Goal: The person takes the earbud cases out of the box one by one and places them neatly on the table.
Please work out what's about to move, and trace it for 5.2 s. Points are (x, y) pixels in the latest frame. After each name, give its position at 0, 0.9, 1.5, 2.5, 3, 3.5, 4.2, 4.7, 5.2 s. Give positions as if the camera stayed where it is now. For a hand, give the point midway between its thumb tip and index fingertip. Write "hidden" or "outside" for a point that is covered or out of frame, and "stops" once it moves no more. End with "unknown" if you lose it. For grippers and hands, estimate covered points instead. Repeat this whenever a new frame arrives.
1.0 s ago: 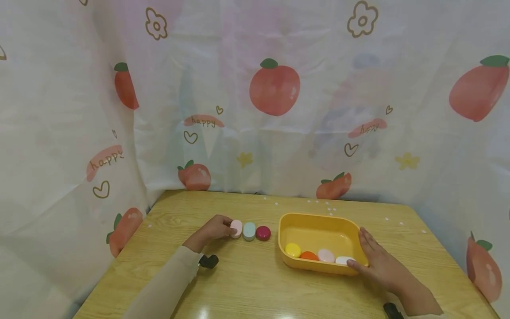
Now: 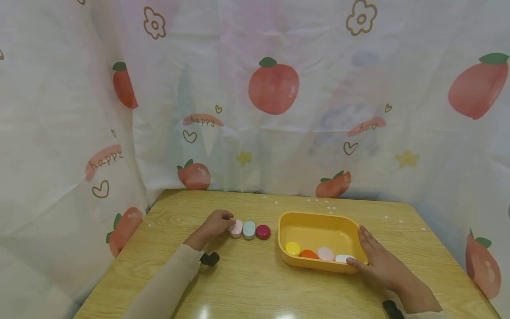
left hand: (244, 219) (246, 218) (261, 211) (302, 222) (312, 231) (314, 238) (311, 249) stops

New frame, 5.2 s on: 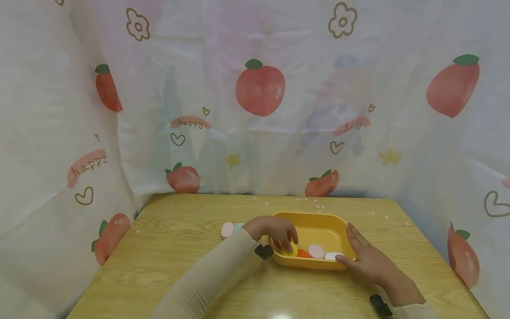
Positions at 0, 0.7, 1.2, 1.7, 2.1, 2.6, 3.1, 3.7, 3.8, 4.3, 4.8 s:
yellow round earbud case: (290, 251) (297, 244) (295, 234) (280, 229) (268, 231) (247, 227) (229, 223) (214, 226) (213, 227) (212, 230) (213, 232)
left hand: (303, 247) (308, 241) (304, 230) (289, 226) (276, 225) (257, 223) (238, 219) (223, 221) (222, 222) (222, 224) (223, 227)

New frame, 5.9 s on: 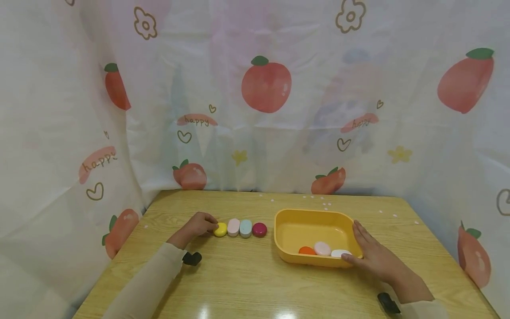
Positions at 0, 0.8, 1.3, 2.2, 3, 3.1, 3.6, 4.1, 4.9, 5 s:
left hand: (227, 225) (226, 220) (244, 211) (294, 220) (310, 228) (313, 229) (315, 242) (320, 248) stops

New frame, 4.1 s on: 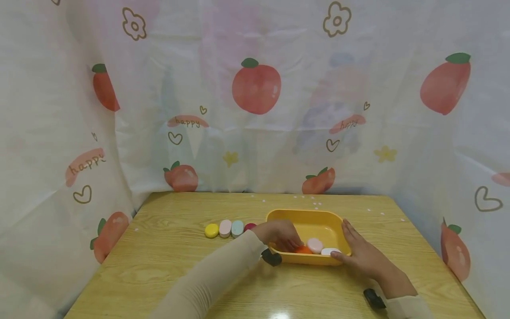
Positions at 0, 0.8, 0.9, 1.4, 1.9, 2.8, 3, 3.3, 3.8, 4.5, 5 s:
orange round earbud case: (303, 251) (305, 250) (306, 249) (306, 242) (299, 236) (273, 230) (265, 231) (255, 239) (250, 250) stops
left hand: (311, 246) (314, 248) (314, 247) (315, 238) (307, 232) (283, 225) (275, 227) (265, 234) (259, 244) stops

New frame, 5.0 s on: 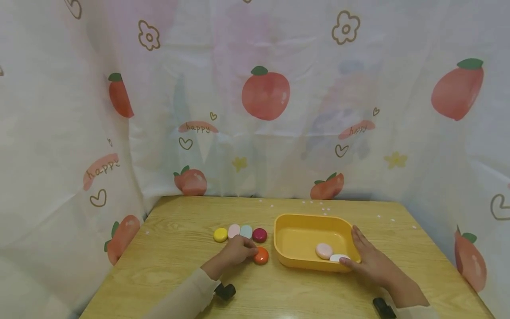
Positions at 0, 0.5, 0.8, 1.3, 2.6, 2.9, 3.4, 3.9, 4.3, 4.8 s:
pale pink round earbud case: (324, 251) (324, 251) (324, 251) (324, 251) (326, 249) (328, 251) (328, 254) (324, 252) (320, 243) (307, 236)
left hand: (267, 251) (264, 249) (271, 240) (306, 239) (338, 250) (337, 252) (335, 254) (334, 253) (330, 242) (318, 235)

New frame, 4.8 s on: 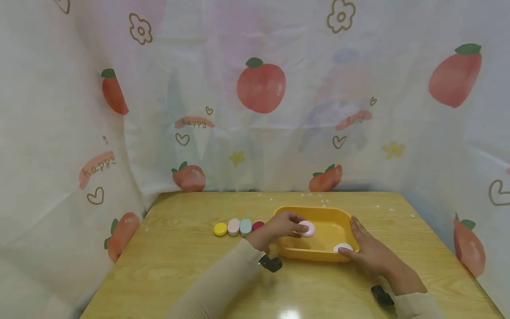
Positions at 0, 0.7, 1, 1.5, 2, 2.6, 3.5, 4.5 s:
pale pink round earbud case: (306, 229) (278, 226) (268, 229) (259, 233) (250, 237) (244, 241) (244, 246) (243, 246)
left hand: (317, 226) (287, 223) (279, 225) (269, 229) (261, 233) (255, 236) (254, 241) (266, 224)

